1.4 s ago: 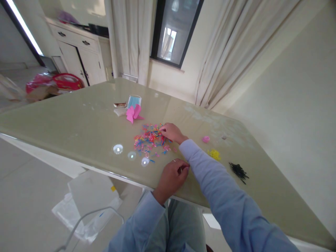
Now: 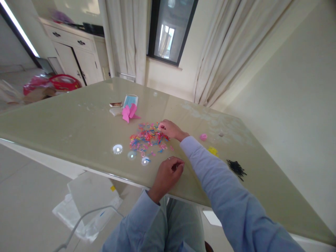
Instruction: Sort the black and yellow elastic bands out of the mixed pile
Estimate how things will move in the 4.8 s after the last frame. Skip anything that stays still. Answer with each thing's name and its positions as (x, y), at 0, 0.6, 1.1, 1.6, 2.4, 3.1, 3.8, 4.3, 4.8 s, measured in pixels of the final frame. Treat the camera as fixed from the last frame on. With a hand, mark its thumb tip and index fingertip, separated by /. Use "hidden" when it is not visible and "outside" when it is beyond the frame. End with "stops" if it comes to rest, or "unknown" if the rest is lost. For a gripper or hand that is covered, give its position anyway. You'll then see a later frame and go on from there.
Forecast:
yellow elastic band: (159, 128) (196, 144) (232, 159) (234, 160) (218, 149) hidden hidden hidden hidden
left hand: (182, 164)/(184, 165) (182, 163)/(183, 165) (182, 163)/(180, 163) (182, 164)/(179, 163) (183, 164)/(180, 164) (167, 148)/(165, 148) (140, 139)/(142, 138) (133, 137)/(136, 137) (134, 137)/(135, 138)
right hand: (161, 129)/(160, 131) (198, 146)/(196, 145) (236, 162)/(230, 161) (237, 162)/(231, 160) (221, 150)/(217, 149) (202, 164)/(199, 164) stops

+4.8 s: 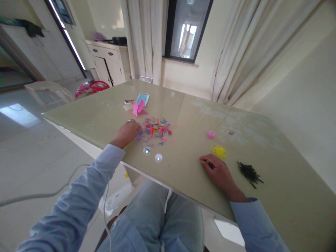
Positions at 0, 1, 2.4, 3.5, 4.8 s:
yellow elastic band: hidden (152, 130) (215, 151) hidden hidden
left hand: (139, 129)/(141, 130) (153, 133)/(149, 137) (218, 148)/(215, 152) (189, 153)/(188, 157) (184, 157)/(187, 160)
right hand: (202, 161)/(200, 161) (202, 161)/(200, 161) (202, 162)/(199, 161) (203, 161)/(200, 161) (161, 123)/(161, 125)

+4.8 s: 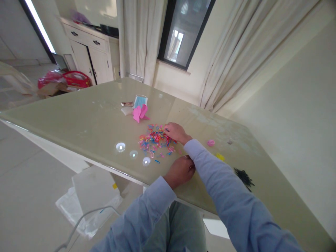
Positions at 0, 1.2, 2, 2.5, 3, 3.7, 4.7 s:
yellow elastic band: hidden (212, 153) (244, 171) (240, 167) (222, 155) hidden hidden
left hand: (193, 167)/(196, 170) (193, 165)/(194, 168) (194, 164)/(193, 165) (195, 164)/(193, 166) (195, 164)/(193, 165) (191, 159)/(189, 160) (159, 135)/(159, 135)
right hand: (165, 130)/(165, 133) (214, 155)/(211, 157) (252, 173)/(244, 175) (247, 169)/(245, 167) (224, 156)/(220, 154) (209, 165)/(205, 165) (205, 169)/(202, 170)

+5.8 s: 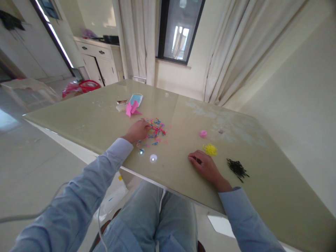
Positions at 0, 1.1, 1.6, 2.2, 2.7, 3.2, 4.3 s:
yellow elastic band: hidden hidden hidden (198, 145) (215, 147) (213, 145) hidden
left hand: (147, 128)/(148, 130) (146, 130)/(149, 130) (147, 130)/(150, 129) (196, 144)/(193, 142) (216, 150)/(213, 147) (210, 144)/(214, 146) (174, 154)/(177, 155)

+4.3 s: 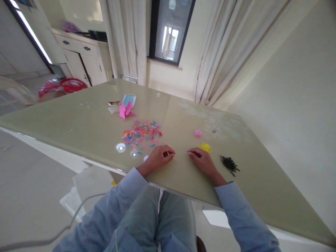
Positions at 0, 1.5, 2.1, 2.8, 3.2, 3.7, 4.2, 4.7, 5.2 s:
yellow elastic band: hidden hidden (148, 128) (176, 138) (194, 147) (210, 151) (208, 146) hidden hidden
right hand: (189, 152)/(187, 153) (148, 129)/(149, 131) (150, 128)/(150, 130) (176, 140)/(174, 141) (193, 147)/(190, 150) (212, 151)/(208, 154) (211, 147)/(207, 147) stops

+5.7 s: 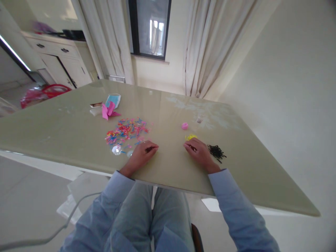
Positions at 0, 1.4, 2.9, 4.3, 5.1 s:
left hand: (156, 148)/(158, 149) (129, 132)/(129, 136) (187, 135)/(187, 138) (171, 145)/(172, 147) (161, 152)/(165, 152)
right hand: (185, 145)/(184, 147) (178, 151)/(180, 156) unknown

